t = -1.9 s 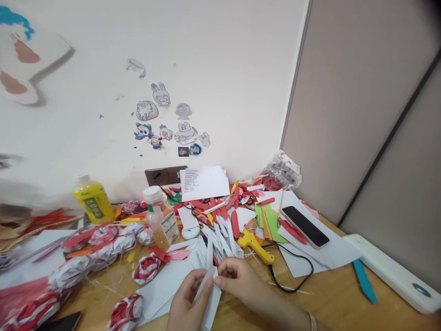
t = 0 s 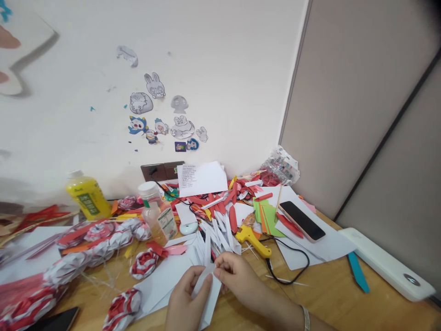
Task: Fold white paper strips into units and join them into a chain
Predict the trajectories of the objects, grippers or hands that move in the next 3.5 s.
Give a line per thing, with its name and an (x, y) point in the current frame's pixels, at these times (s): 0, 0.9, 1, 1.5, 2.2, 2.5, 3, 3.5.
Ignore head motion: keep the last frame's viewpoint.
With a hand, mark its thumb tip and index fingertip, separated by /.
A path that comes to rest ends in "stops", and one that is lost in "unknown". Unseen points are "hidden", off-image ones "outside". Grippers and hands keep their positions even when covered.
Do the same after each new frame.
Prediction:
white paper strip: (209, 291) (214, 289) (217, 285) (219, 278) (217, 278) (219, 282) stops
left hand: (214, 275)/(212, 274) (210, 268)/(212, 279) (201, 265)/(214, 274) (210, 267)/(217, 270) (210, 267)/(215, 272) (213, 270)/(214, 279) (214, 269)/(220, 279) (218, 271)/(218, 286)
right hand: (214, 273)/(215, 274) (220, 268)/(218, 271) (222, 266)/(218, 269) (222, 261)/(218, 265) (223, 266)/(207, 273) (218, 266)/(211, 263) (220, 262)/(216, 261) (221, 264)/(215, 264)

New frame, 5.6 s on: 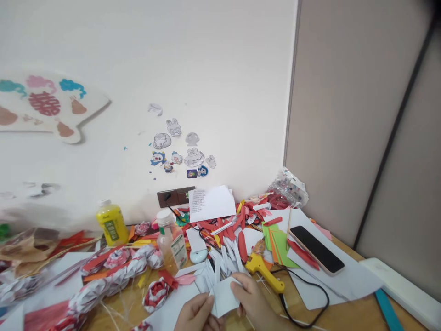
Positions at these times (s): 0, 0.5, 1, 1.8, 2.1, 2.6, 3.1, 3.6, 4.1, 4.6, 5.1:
white paper strip: (225, 295) (221, 299) (225, 298) (226, 311) (223, 312) (225, 313) (226, 318) (226, 320) stops
left hand: (219, 294)/(221, 311) (213, 291)/(217, 286) (215, 293)/(219, 289) (222, 302)/(225, 310) (223, 301)/(226, 314) (225, 304)/(227, 314) (225, 306)/(226, 317) (226, 307)/(225, 319) (226, 309)/(228, 318) (226, 309)/(226, 317) (223, 305)/(224, 318)
right hand: (230, 283)/(228, 294) (233, 291)/(220, 286) (237, 288)/(227, 283) (232, 295)/(225, 301) (228, 301)/(223, 305) (229, 302)/(225, 304) (226, 308)/(226, 310) (226, 311)/(227, 313) (226, 310)/(228, 313) (226, 308)/(228, 312) (227, 306)/(228, 312)

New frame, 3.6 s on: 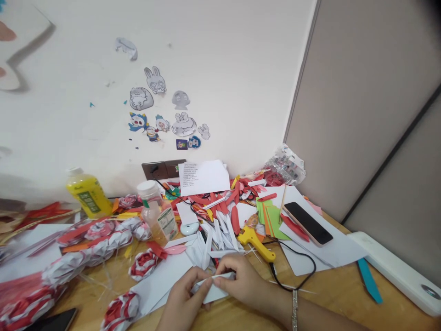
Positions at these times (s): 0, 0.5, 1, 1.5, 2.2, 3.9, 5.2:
white paper strip: (215, 287) (215, 287) (216, 289) (215, 289) (218, 285) (212, 269) (211, 268)
left hand: (215, 276)/(214, 286) (215, 278)/(216, 286) (215, 278)/(215, 284) (212, 275)/(212, 285) (217, 281)/(216, 284) (214, 278)/(207, 287) (203, 267)/(205, 262)
right hand: (215, 279)/(216, 280) (215, 278)/(216, 280) (215, 277)/(217, 280) (216, 275)/(217, 280) (222, 265)/(216, 265) (217, 284)/(209, 282) (220, 260)/(212, 259)

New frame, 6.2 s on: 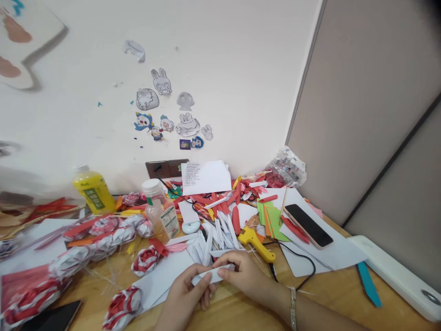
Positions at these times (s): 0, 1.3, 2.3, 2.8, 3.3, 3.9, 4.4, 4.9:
left hand: (213, 272)/(213, 281) (214, 272)/(215, 282) (216, 276)/(220, 273) (214, 273)/(215, 267) (211, 268)/(206, 256) (208, 266)/(208, 264) (207, 268)/(202, 282) (205, 269)/(203, 294)
right hand: (218, 272)/(212, 268) (220, 268)/(215, 266) (219, 272)/(216, 268) (220, 267)/(218, 263) (218, 274)/(217, 265) (218, 277)/(214, 274) (216, 286)/(215, 288) (215, 285)/(227, 292)

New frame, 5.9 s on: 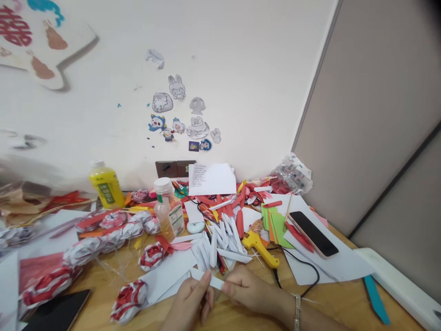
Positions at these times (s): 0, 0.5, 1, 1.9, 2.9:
white paper strip: (209, 279) (209, 282) (230, 254) (227, 267) hidden
white paper strip: (167, 274) (167, 274) (167, 274) (159, 276) (209, 292)
left hand: (212, 269)/(214, 314) (199, 263)/(199, 298) (195, 265)/(199, 285) (192, 260)/(191, 255) (202, 265)/(198, 268)
right hand: (223, 287)/(240, 299) (221, 291)/(237, 307) (237, 262)/(246, 277) (232, 255)/(239, 267) (219, 296)/(220, 295)

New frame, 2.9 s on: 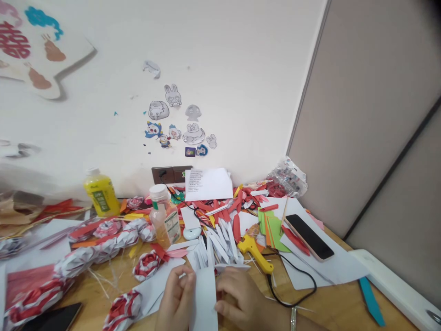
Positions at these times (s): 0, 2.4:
white paper strip: (205, 300) (213, 295)
left hand: (198, 272)/(194, 275) (221, 300)/(223, 289)
right hand: (215, 303)/(216, 303) (220, 281)/(230, 286)

